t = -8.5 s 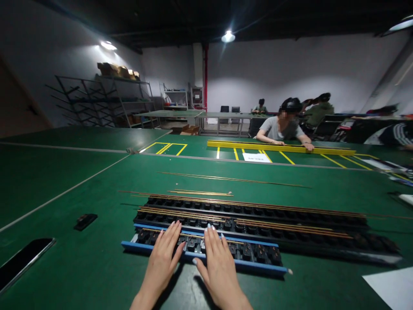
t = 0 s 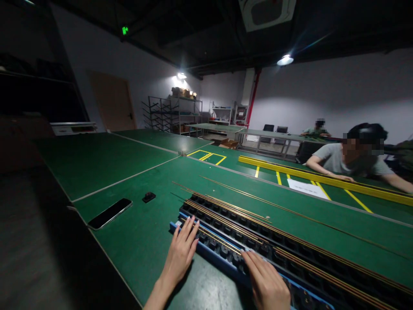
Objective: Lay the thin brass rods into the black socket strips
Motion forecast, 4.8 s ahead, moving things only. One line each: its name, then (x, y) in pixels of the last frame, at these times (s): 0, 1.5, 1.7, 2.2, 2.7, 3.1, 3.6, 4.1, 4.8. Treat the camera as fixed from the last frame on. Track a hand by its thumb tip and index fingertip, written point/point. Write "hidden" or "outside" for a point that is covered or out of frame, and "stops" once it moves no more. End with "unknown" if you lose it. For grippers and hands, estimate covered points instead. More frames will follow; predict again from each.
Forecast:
left hand: (194, 239)/(199, 222) (182, 230)/(185, 215) (183, 231)/(183, 214) (195, 240)/(199, 222) stops
right hand: (258, 274)/(244, 254) (255, 271)/(241, 252) (257, 272)/(240, 253) (254, 271)/(241, 252) (253, 270)/(241, 250) (255, 270)/(242, 250) (253, 268)/(241, 250) (251, 267)/(242, 250) (258, 274)/(257, 258)

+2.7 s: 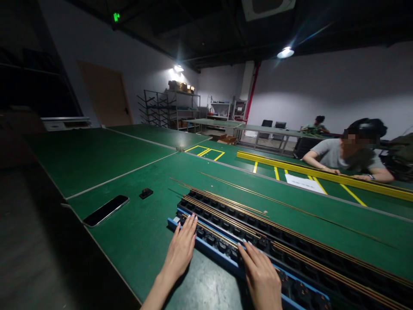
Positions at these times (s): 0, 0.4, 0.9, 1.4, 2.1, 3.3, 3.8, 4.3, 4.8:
right hand: (251, 264)/(239, 245) (253, 264)/(240, 245) (251, 262)/(239, 245) (249, 261)/(240, 245) (255, 269)/(255, 253) (259, 275)/(257, 257) (258, 276)/(257, 256) (256, 268)/(255, 248) (224, 258)/(232, 236)

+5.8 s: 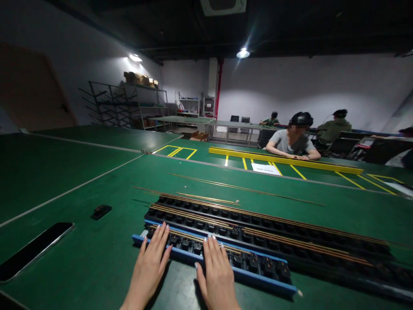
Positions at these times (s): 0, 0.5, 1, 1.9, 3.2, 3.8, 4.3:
left hand: (169, 248)/(170, 229) (170, 248)/(174, 228) (191, 251)/(199, 232) stops

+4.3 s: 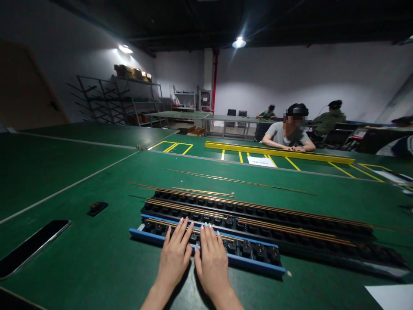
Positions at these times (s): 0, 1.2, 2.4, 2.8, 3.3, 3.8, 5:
left hand: (184, 243)/(194, 223) (190, 241)/(198, 222) (190, 241)/(199, 221) (192, 242)/(202, 223) (192, 241)/(202, 222) stops
right hand: (198, 247)/(200, 229) (197, 245)/(202, 225) (202, 246)/(202, 225) (203, 247)/(202, 227) (203, 247)/(203, 225) (226, 193)/(221, 189) (219, 195)/(219, 191)

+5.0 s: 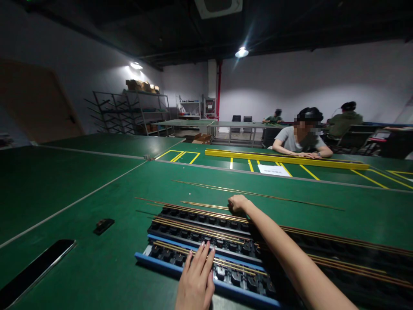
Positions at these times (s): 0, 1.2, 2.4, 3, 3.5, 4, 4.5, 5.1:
short thin brass rod: (209, 205) (210, 204) (210, 201) (213, 199) (215, 202) (224, 220) (224, 227) (226, 241)
short thin brass rod: (200, 257) (202, 256) (201, 256) (203, 257) (209, 262) stops
left hand: (204, 271)/(216, 249) (207, 270)/(217, 251) (206, 269)/(217, 250) (206, 272)/(215, 250) (200, 228)/(208, 209) (203, 226)/(215, 216) (201, 228)/(214, 220) (199, 245)/(211, 236)
right hand: (231, 211)/(232, 206) (230, 208)/(231, 203) (231, 207)/(232, 202) (240, 205)/(233, 202) (256, 214)/(242, 208) (274, 244)/(251, 230) (266, 244)/(251, 228) (268, 274)/(258, 256)

